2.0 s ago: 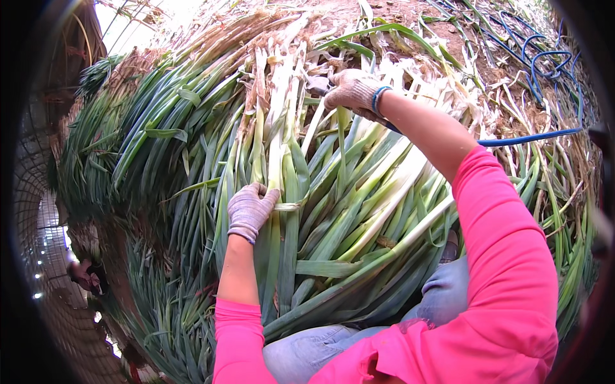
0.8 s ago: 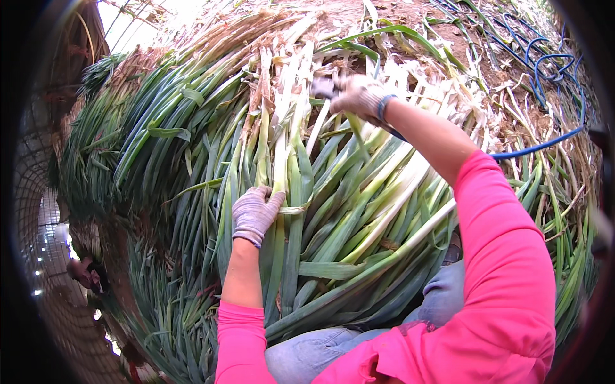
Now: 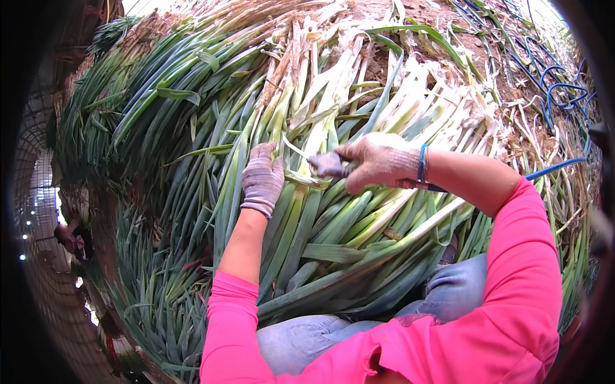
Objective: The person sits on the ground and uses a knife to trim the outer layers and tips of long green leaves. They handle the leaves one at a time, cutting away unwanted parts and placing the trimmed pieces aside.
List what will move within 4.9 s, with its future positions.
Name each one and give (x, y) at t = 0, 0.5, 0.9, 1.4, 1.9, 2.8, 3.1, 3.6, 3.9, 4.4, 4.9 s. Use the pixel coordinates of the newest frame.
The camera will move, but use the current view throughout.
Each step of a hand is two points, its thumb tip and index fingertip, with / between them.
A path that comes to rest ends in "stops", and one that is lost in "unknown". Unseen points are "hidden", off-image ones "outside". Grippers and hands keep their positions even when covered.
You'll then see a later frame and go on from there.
air gun trimming tool with blue hose: (330, 165) (320, 70) (345, 79) (361, 119) (326, 162) (308, 120) (312, 107) (311, 86) (353, 111) (362, 97) (356, 104)
long green leek: (274, 139) (282, 142) (289, 148) (342, 195) hidden hidden hidden hidden hidden hidden hidden
long green leek: (250, 130) (250, 130) (250, 130) (250, 130) (248, 138) (251, 143) (255, 157) (266, 175) (272, 179) (310, 187) (315, 192)
left hand: (277, 158)/(272, 144) (281, 159)/(270, 147) (289, 166)/(277, 152) (333, 191)/(332, 180) (270, 161)/(259, 150) (262, 160)/(239, 141) (265, 177)/(245, 155) (274, 191)/(256, 175) (279, 196)/(261, 180) (307, 213)/(294, 188) (299, 160)/(297, 150)
right hand: (353, 186)/(338, 157) (332, 92)/(331, 78) (353, 100)/(357, 81) (374, 147)/(365, 124) (349, 180)/(331, 158) (322, 138)/(312, 123) (326, 129)/(320, 110) (322, 107)/(320, 88) (364, 131)/(362, 102) (373, 122)/(367, 94) (369, 128)/(361, 111)

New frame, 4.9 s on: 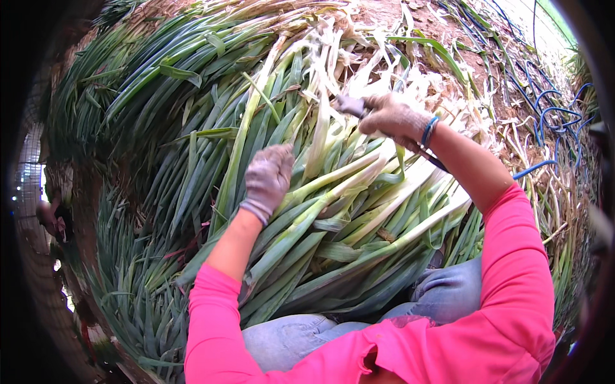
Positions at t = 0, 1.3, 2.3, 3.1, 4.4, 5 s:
air gun trimming tool with blue hose: (353, 106) (349, 147) (332, 156) (337, 101) (291, 183) (295, 153)
long pale green leek: (236, 154) (236, 154) (236, 154) (236, 154) (231, 141) (221, 161)
left hand: (291, 156)/(289, 147) (294, 149)/(278, 128) (292, 161)/(292, 157) (292, 161)/(297, 156) (238, 161)/(226, 149) (301, 178)/(298, 174)
right hand: (364, 130)/(356, 113) (367, 168)/(357, 153) (353, 172)/(349, 170) (346, 120)/(347, 114) (318, 201)/(298, 177) (320, 169)/(304, 149)

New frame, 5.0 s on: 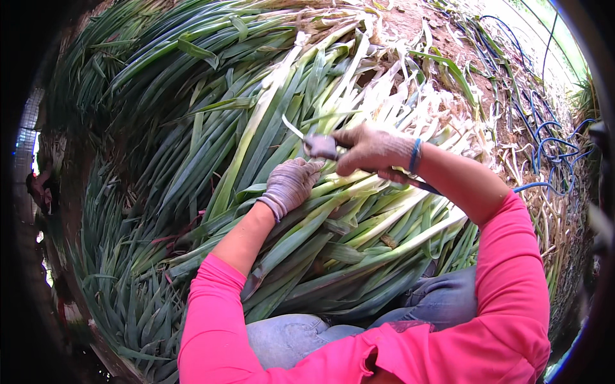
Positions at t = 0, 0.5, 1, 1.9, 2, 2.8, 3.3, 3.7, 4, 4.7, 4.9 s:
air gun trimming tool with blue hose: (323, 147) (301, 170) (320, 79) (344, 106) (347, 107) (380, 105) (362, 141) (373, 85) (377, 82) (388, 105) (373, 116)
long pale green leek: (245, 142) (250, 135) (259, 155) (295, 143) (295, 143) hidden hidden hidden hidden hidden hidden
thick green leek: hidden hidden hidden (299, 62) (299, 64) (299, 109) (292, 117) (290, 127) (293, 139) (313, 154) (323, 174)
left hand: (320, 173)/(317, 169) (253, 145)/(240, 132) (255, 174)/(251, 151) (299, 76)/(285, 64) (300, 76)/(282, 65) (298, 134)/(279, 109) (292, 139)/(274, 108) (287, 155)/(270, 123) (286, 165)/(271, 133) (301, 174)/(298, 152) (317, 181)/(310, 174)
right hand: (347, 167)/(331, 144) (326, 185)/(308, 168) (327, 103)/(328, 99) (356, 127)/(356, 111) (356, 129)/(354, 113) (390, 127)/(383, 119) (378, 168)/(362, 145) (380, 105)/(379, 105) (375, 101)/(377, 97) (396, 128)/(394, 123) (388, 141)/(379, 127)

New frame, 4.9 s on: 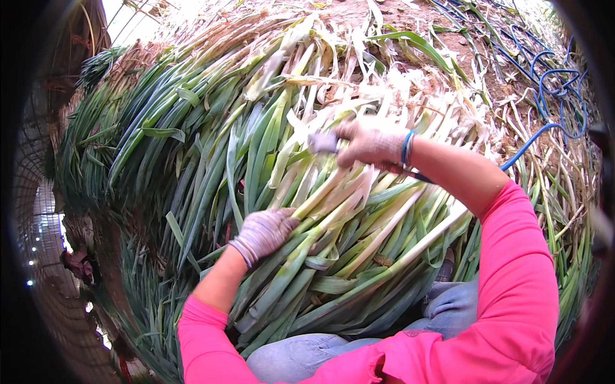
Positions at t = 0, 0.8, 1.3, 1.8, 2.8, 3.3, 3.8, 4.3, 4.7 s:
air gun trimming tool with blue hose: (325, 143) (325, 100) (328, 100) (338, 99) (358, 95) (314, 116) (326, 160) (332, 178) (333, 109)
slender green leek: (283, 101) (281, 114) (264, 174) (271, 197) (327, 181) (288, 198) hidden hidden hidden
long green leek: hidden hidden hidden hidden hidden (271, 122) (263, 144) (266, 165) (270, 166)
left hand: (297, 221)/(293, 212) (285, 131)/(266, 121) (269, 194)/(254, 183) (273, 217)/(261, 202) (331, 182)/(319, 176) (281, 145)/(254, 127) (264, 166)/(255, 148) (258, 174)/(260, 174) (257, 173)/(259, 174)
right hand: (346, 165)/(338, 149) (336, 122)/(340, 116) (337, 119)/(339, 113) (343, 120)/(353, 120) (367, 119)/(369, 111) (328, 135)/(328, 126) (351, 185)/(335, 158) (356, 202)/(336, 176) (346, 130)/(350, 125)

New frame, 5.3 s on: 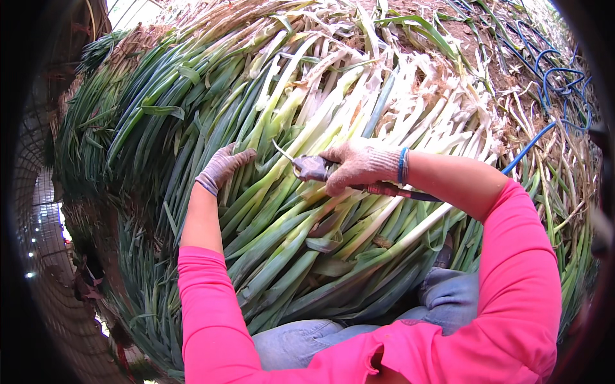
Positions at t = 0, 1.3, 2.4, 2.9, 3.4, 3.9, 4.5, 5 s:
air gun trimming tool with blue hose: (313, 169) (344, 77) (325, 105) (334, 113) (384, 168) (351, 166) (314, 158) (318, 203)
bunch of untrimmed leeks: hidden (215, 103) (226, 111) (221, 99) (270, 188) (269, 159) hidden hidden
left hand: (254, 151)/(252, 148) (241, 149)/(243, 151) (236, 145)/(209, 119) (200, 130)/(204, 115) (290, 282)/(279, 261) (243, 159)/(222, 143) (268, 171)/(238, 158) (273, 174)/(247, 158)
right hand: (334, 191)/(320, 172) (349, 91)/(356, 93) (334, 125)/(340, 110) (352, 135)/(350, 118) (408, 201)/(391, 155) (372, 191)/(357, 163) (336, 180)/(325, 166) (351, 230)/(327, 207)

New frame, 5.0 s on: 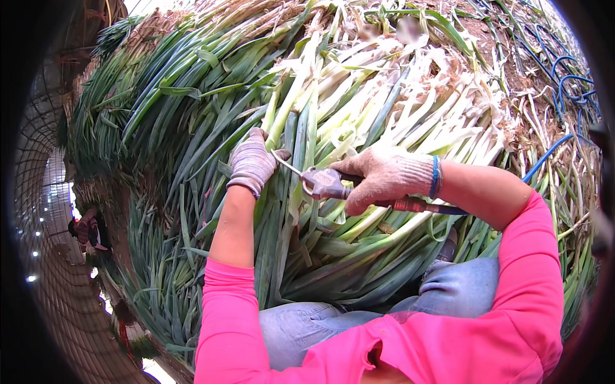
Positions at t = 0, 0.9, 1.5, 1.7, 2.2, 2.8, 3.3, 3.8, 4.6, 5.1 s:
air gun trimming tool with blue hose: (326, 183) (340, 79) (361, 84) (361, 95) (376, 104) (352, 109) (360, 63) (351, 113) (337, 72) (325, 142)
thick green leek: (275, 134) (285, 134) (297, 136) (301, 134) (375, 199) (346, 213) stops
long green leek: (309, 134) (309, 134) (309, 134) (309, 134) (309, 134) (323, 112) (321, 130) (309, 144) (317, 140) (347, 122)
left hand: (286, 156)/(262, 139) (291, 161)/(270, 143) (294, 161)/(277, 142) (296, 161)/(280, 141) (348, 204)/(341, 187) (322, 127)/(308, 110) (312, 143)/(314, 142) (285, 131)/(286, 133) (321, 144)/(312, 146) (272, 123)/(261, 117)
right hand: (355, 211)/(336, 188) (350, 96)/(356, 93) (370, 109)/(376, 106) (373, 117)/(376, 113) (390, 129)/(383, 109) (369, 130)/(366, 120) (365, 85)/(368, 81) (371, 134)/(363, 124) (347, 92)/(353, 88) (347, 166)/(333, 141)

